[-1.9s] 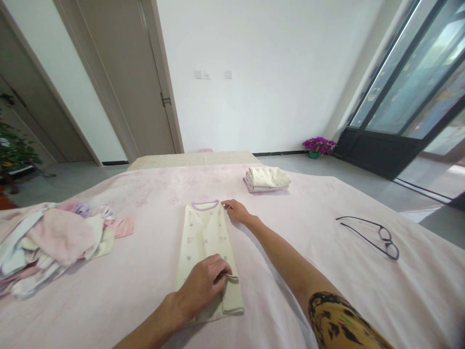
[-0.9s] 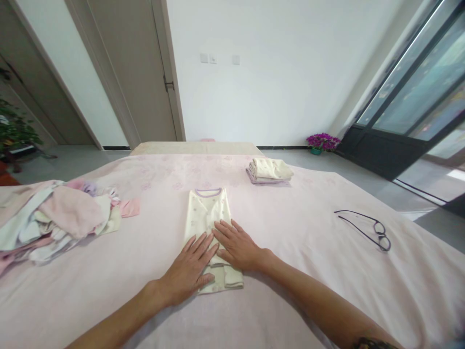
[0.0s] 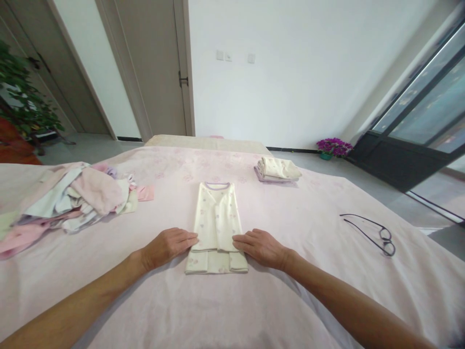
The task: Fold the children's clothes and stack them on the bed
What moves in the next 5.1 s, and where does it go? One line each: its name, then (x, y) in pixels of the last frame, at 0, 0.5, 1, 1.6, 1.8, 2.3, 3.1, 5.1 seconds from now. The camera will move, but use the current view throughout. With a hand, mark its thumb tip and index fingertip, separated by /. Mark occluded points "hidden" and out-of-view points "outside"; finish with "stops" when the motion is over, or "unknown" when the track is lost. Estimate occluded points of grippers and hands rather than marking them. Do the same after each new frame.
cream patterned baby top with purple collar: (217, 229) (218, 228) (218, 207) (218, 204) (218, 204) (218, 204) (220, 200) hidden
left hand: (189, 246)/(200, 242) (193, 241)/(200, 240) (197, 214)/(196, 219) (199, 203)/(198, 203) (198, 202)/(194, 198) (196, 200)/(199, 196) (200, 203)/(204, 203) unknown
right hand: (244, 248)/(233, 247) (247, 248)/(233, 241) (244, 224)/(237, 222) (239, 202)/(239, 195) (239, 201)/(242, 191) (240, 200)/(239, 192) (243, 214)/(234, 198) (246, 202)/(243, 206)

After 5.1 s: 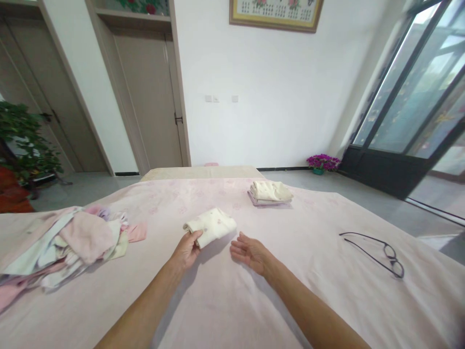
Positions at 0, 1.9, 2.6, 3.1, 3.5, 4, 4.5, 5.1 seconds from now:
white shirt with pink sleeves: (74, 236) (74, 236) (74, 236) (74, 236) (74, 236) (60, 238) (66, 234) (177, 239)
right hand: (239, 231)/(236, 236) (275, 194)/(275, 193) (257, 184)/(259, 181) (235, 235)/(233, 226) stops

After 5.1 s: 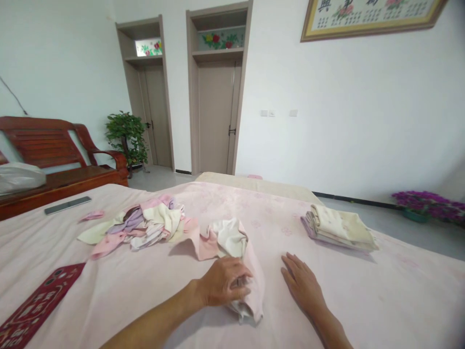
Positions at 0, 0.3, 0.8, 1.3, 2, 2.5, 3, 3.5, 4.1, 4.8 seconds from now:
white shirt with pink sleeves: (231, 248) (240, 262) (238, 262) (239, 261) (235, 264) (237, 268) (238, 267) (233, 269) (235, 269) (238, 256)
left hand: (249, 291)/(252, 281) (219, 252)/(224, 244) (215, 252)/(216, 252) (213, 246)/(214, 250) (207, 241)/(208, 240) (216, 252)/(219, 260) (220, 254)/(223, 253) (230, 262)/(236, 253) (239, 260)/(241, 259) (237, 232)/(237, 234)
right hand: (285, 269)/(283, 258) (286, 270)/(283, 259) (280, 277)/(273, 265) (263, 282)/(261, 285) (300, 263)/(307, 253) (294, 270)/(292, 259) (303, 261)/(300, 262) (257, 295)/(258, 301) (254, 302)/(248, 305) (269, 280)/(260, 256)

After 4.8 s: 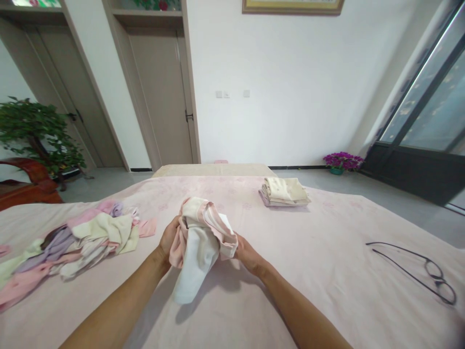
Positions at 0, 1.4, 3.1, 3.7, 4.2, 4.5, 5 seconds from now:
white shirt with pink sleeves: (201, 242) (164, 216) (221, 257) (220, 259) (218, 259) (215, 255) (213, 253)
left hand: (190, 221)/(190, 223) (153, 172)/(158, 162) (224, 217)/(225, 210) (225, 223)/(224, 212) (230, 223)/(234, 216) (248, 233)/(252, 229) (244, 225)/(250, 224)
right hand: (224, 256)/(216, 236) (210, 219)/(202, 219) (260, 212)/(264, 220) (287, 218)/(290, 219) (291, 215)/(294, 219) (277, 213)/(281, 217) (279, 217)/(278, 217)

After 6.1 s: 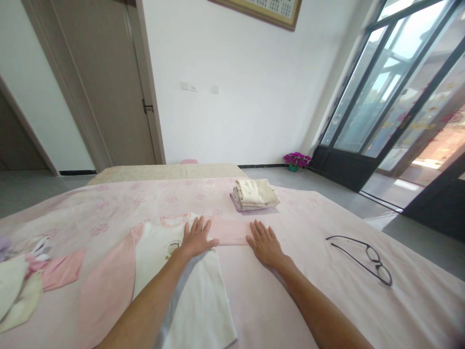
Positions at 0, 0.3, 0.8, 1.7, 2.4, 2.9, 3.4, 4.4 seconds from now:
white shirt with pink sleeves: (180, 277) (180, 278) (183, 281) (178, 285) (175, 285) (179, 282) (177, 284) (177, 271)
left hand: (218, 241)/(210, 221) (219, 241)/(210, 221) (218, 237)/(212, 222) (8, 292)/(49, 266) (51, 282)/(54, 284) (15, 273)/(18, 258) (133, 226)/(130, 227) (170, 238)/(169, 226)
right hand: (249, 239)/(251, 225) (247, 232)/(249, 219) (226, 236)/(224, 228) (221, 235)/(221, 222) (220, 235)/(221, 222) (220, 236)/(221, 223) (211, 212)/(212, 213) (176, 239)/(175, 223)

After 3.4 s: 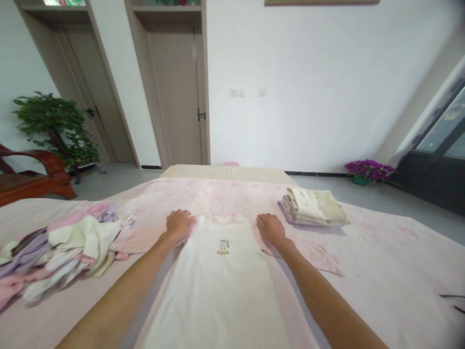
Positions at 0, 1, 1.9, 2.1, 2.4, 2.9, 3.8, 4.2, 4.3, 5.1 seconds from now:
white shirt with pink sleeves: (222, 281) (224, 269) (225, 274) (225, 274) (223, 271) (225, 269) (223, 268) (223, 268) (226, 270) (222, 270)
left hand: (192, 217)/(189, 218) (220, 236)/(219, 224) outside/(211, 335) outside/(206, 342) (137, 234)/(143, 229) (134, 225)/(137, 222) (183, 225)/(184, 216) (163, 225)/(162, 220) (186, 229)/(185, 220) (296, 334)/(296, 293)
right hand: (260, 219)/(260, 221) (227, 238)/(226, 223) outside/(229, 321) outside/(220, 348) (242, 278)/(236, 280) (243, 278)/(234, 274) (239, 287)/(231, 263) (245, 276)/(237, 258) (267, 247)/(263, 234) (324, 237)/(326, 240)

